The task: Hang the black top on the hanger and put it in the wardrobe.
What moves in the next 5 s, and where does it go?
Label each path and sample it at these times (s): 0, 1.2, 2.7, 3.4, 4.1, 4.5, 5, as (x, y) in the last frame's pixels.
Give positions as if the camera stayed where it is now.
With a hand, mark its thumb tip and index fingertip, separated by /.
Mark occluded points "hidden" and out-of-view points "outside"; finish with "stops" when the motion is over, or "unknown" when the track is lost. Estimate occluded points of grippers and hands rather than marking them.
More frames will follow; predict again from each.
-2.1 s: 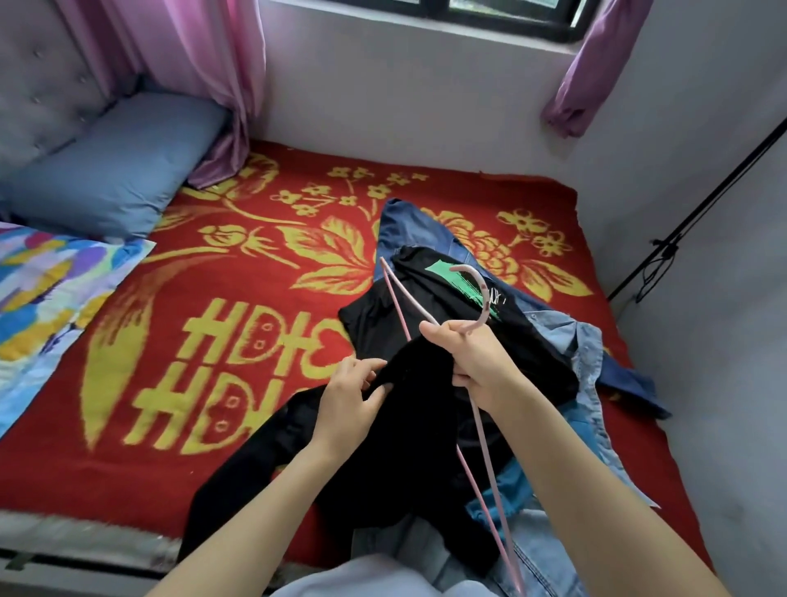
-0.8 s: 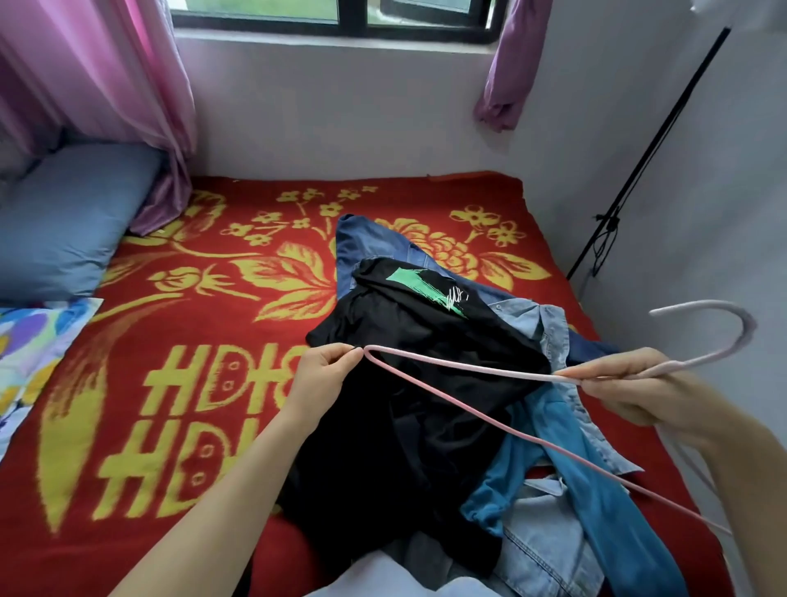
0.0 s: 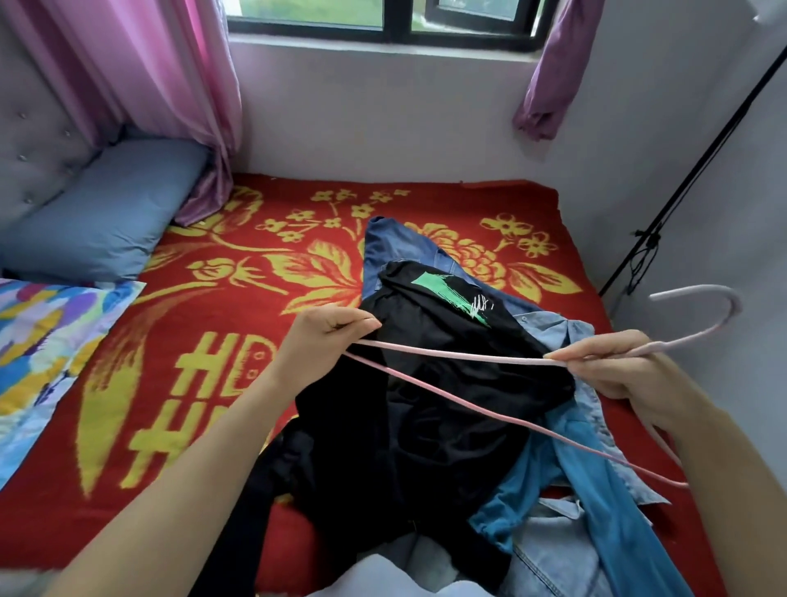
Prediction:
pink hanger: (578, 394) (487, 375) (507, 335) (642, 377) (540, 409) (553, 407) (496, 411)
plain black top: (338, 431) (342, 440) (412, 418) (383, 441) (412, 468) (373, 463) (408, 472)
left hand: (368, 324)/(380, 318) (378, 319)/(389, 330) (351, 339)/(356, 347) (408, 336)/(398, 359) (474, 365)/(464, 377) (412, 336)/(388, 360) (474, 371)/(442, 393)
right hand: (567, 369)/(544, 363) (440, 345)/(442, 362) (482, 306)/(507, 324) (623, 345)/(603, 336) (520, 386)/(509, 381) (545, 386)/(536, 382) (472, 392)/(465, 388)

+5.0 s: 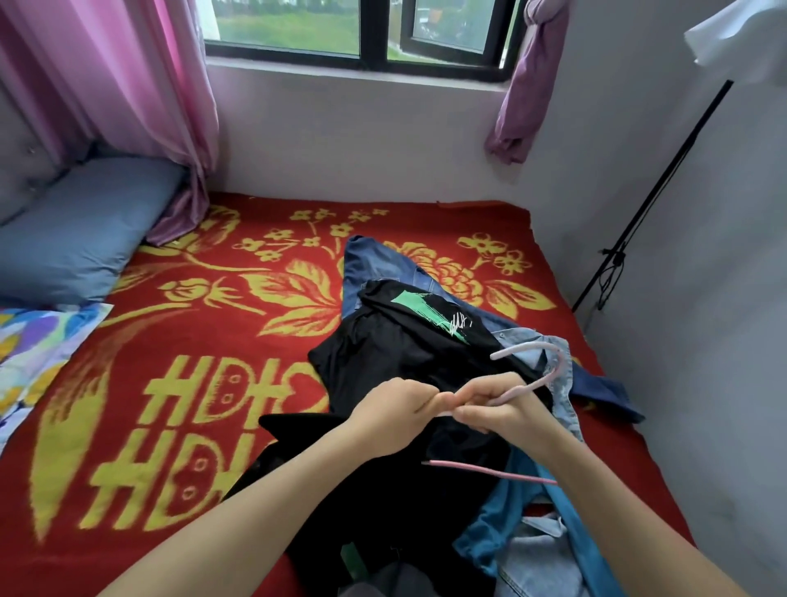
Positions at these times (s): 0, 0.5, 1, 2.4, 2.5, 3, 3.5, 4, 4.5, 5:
pink hanger: (473, 431) (467, 445) (537, 382) (502, 344) (500, 337) (377, 234) (350, 224) (277, 253) (212, 241) (298, 191)
plain black top: (387, 499) (358, 483) (407, 435) (391, 439) (383, 431) (318, 368) (311, 358) (284, 385) (341, 391) (333, 354)
left hand: (452, 391)/(420, 415) (450, 323)/(424, 348) (382, 400)/(341, 357) (481, 333)/(456, 344) (474, 324)/(451, 337) (354, 214)/(365, 213) (327, 197)/(342, 195) (228, 215)/(236, 224) (159, 197)/(146, 243) (275, 202)/(254, 213)
right hand: (450, 413)/(443, 409) (469, 426)/(407, 388) (516, 333)/(496, 330) (455, 267)/(431, 255) (446, 258)/(437, 242) (438, 332)/(440, 315) (351, 365)/(357, 325) (421, 386)/(454, 423) (475, 379)/(533, 407) (352, 225)/(381, 246)

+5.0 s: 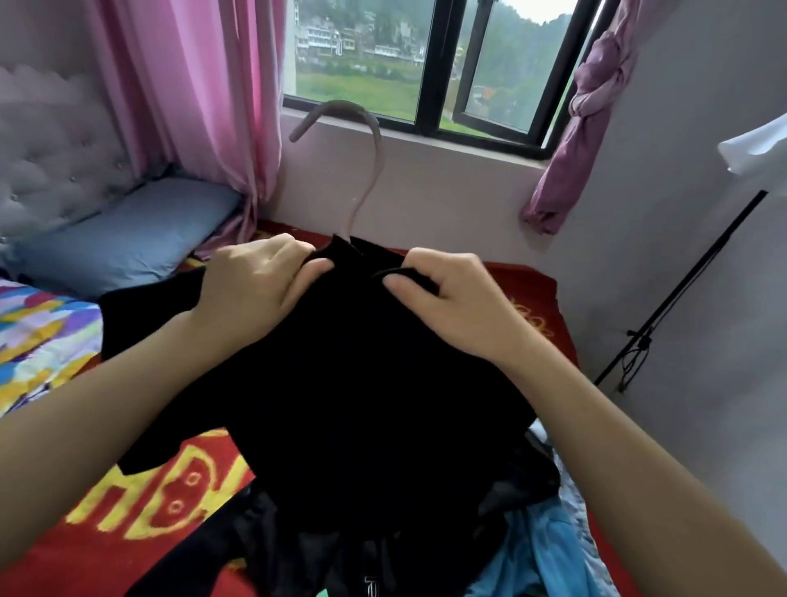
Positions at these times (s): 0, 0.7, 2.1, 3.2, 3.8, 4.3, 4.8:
pink hanger: (347, 240) (237, 235) hidden hidden hidden hidden hidden
plain black top: (350, 388) (247, 384) outside hidden hidden hidden hidden
left hand: (327, 247)/(305, 251) (152, 193)/(116, 256) unknown
right hand: (388, 276)/(410, 298) (410, 288)/(432, 257) outside unknown

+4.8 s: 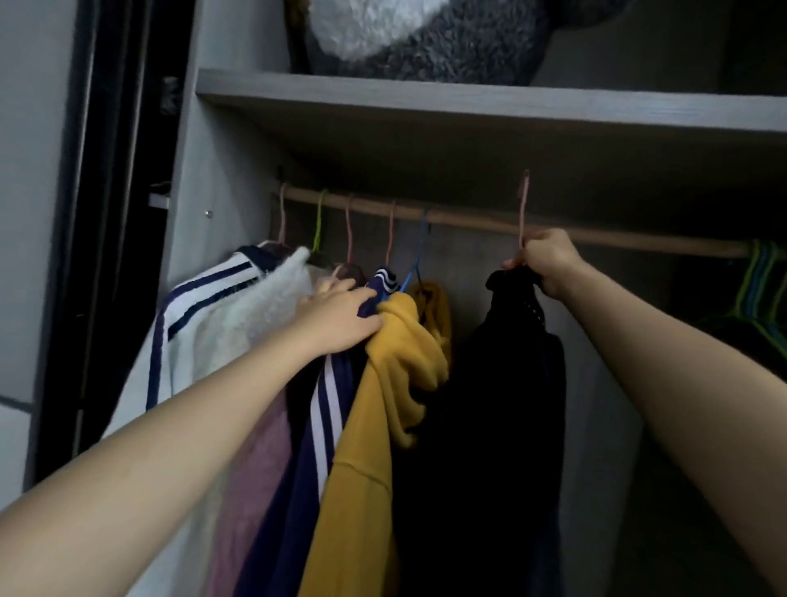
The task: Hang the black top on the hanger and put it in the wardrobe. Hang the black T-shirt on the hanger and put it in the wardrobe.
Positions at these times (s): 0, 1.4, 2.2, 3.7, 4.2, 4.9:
pink hanger: (520, 252) (427, 273) (427, 273) hidden hidden hidden
plain black top: (492, 443) (417, 405) (417, 405) hidden hidden hidden
lime green hanger: (748, 314) (730, 360) (743, 339) hidden hidden hidden
left hand: (384, 313)/(377, 283) (550, 414)/(534, 387) (624, 413)/(617, 393) unknown
right hand: (515, 256)/(517, 242) outside outside unknown

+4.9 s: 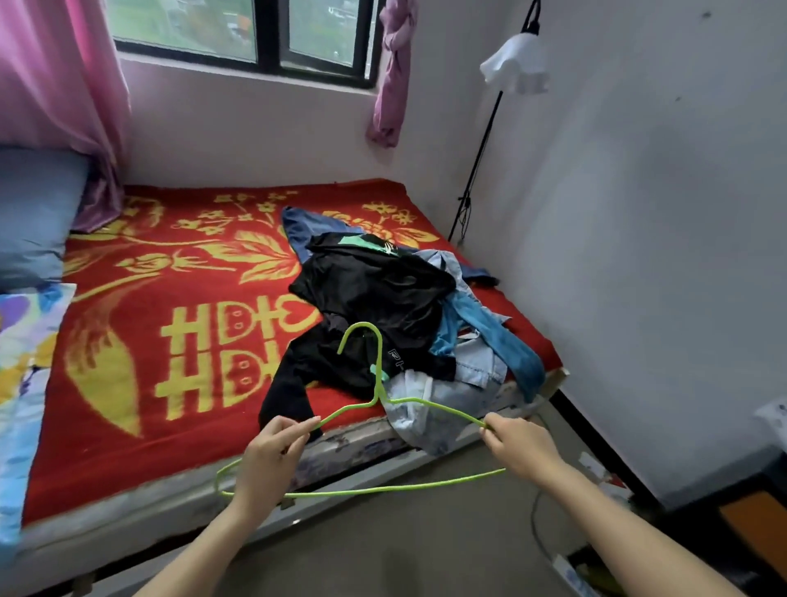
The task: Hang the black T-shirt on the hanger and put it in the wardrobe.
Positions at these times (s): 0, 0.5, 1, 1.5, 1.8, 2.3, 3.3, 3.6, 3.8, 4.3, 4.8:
lime green hanger: (379, 437) (506, 372) (497, 339) (488, 295) (502, 294) (473, 280) (451, 294) (460, 287) (460, 265) (462, 241) (446, 249)
black T-shirt with green print: (375, 293) (375, 293) (375, 293) (375, 293) (375, 293) (375, 293) (384, 298) (391, 287) (402, 272) (417, 260) (409, 267)
left hand: (296, 443)/(308, 418) (450, 364)/(459, 354) (451, 333)/(459, 324) (415, 295)/(406, 287) (408, 292)/(398, 289) (411, 289)/(402, 290) (403, 299)/(397, 300) (409, 295)/(407, 295) (418, 282)/(410, 280) (445, 258)/(440, 255) (421, 206)/(422, 203)
right hand: (480, 424)/(490, 433) (542, 361)/(558, 370) (491, 322)/(512, 328) (480, 296)/(489, 296) (495, 288)/(500, 286) (464, 281)/(469, 282) (442, 289)/(441, 292) (450, 281)/(447, 281) (454, 267)/(451, 263) (460, 246)/(461, 239) (426, 246)/(434, 247)

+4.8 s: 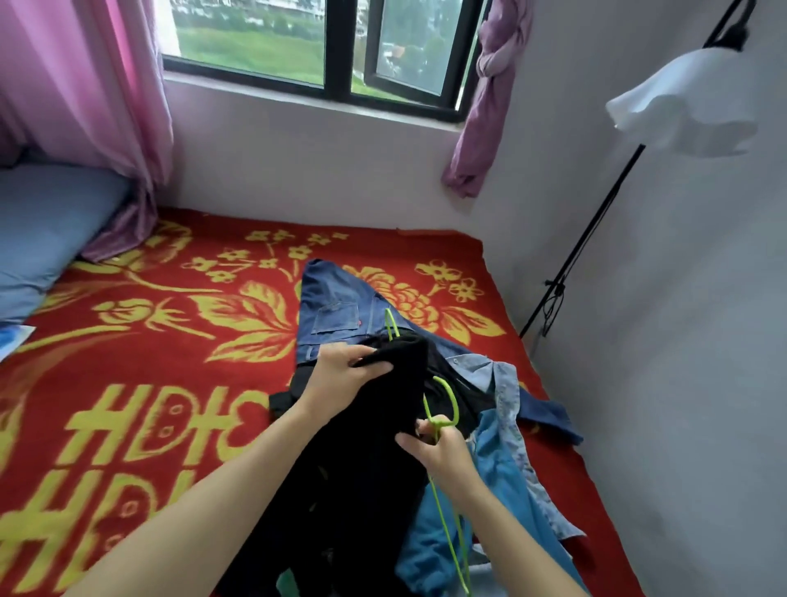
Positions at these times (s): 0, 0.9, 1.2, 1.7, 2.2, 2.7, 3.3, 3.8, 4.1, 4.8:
lime green hanger: (433, 449) (456, 234) (413, 352) (444, 431) (457, 430) (477, 425) (455, 467) (446, 524) (441, 509) (415, 484)
black T-shirt with green print: (363, 455) (345, 354) (345, 444) (373, 500) (374, 515) (385, 515) (372, 556) (360, 565) (371, 561) (344, 531)
left hand: (387, 368)/(389, 364) (236, 237)/(222, 240) (278, 395)/(259, 399) (308, 542)/(309, 502) (313, 560)/(304, 500) (277, 516)/(281, 505) (270, 570)/(265, 544) (305, 532)/(283, 513) (302, 564)/(287, 526) (364, 442)/(343, 448)
right hand: (395, 434)/(413, 436) (441, 256)/(491, 266) (416, 372)/(445, 369) (438, 449)/(443, 443) (453, 457)/(471, 444) (482, 468)/(493, 450) (466, 449)/(491, 476) (446, 502)/(479, 523) (440, 488)/(476, 507) (426, 444)/(428, 467)

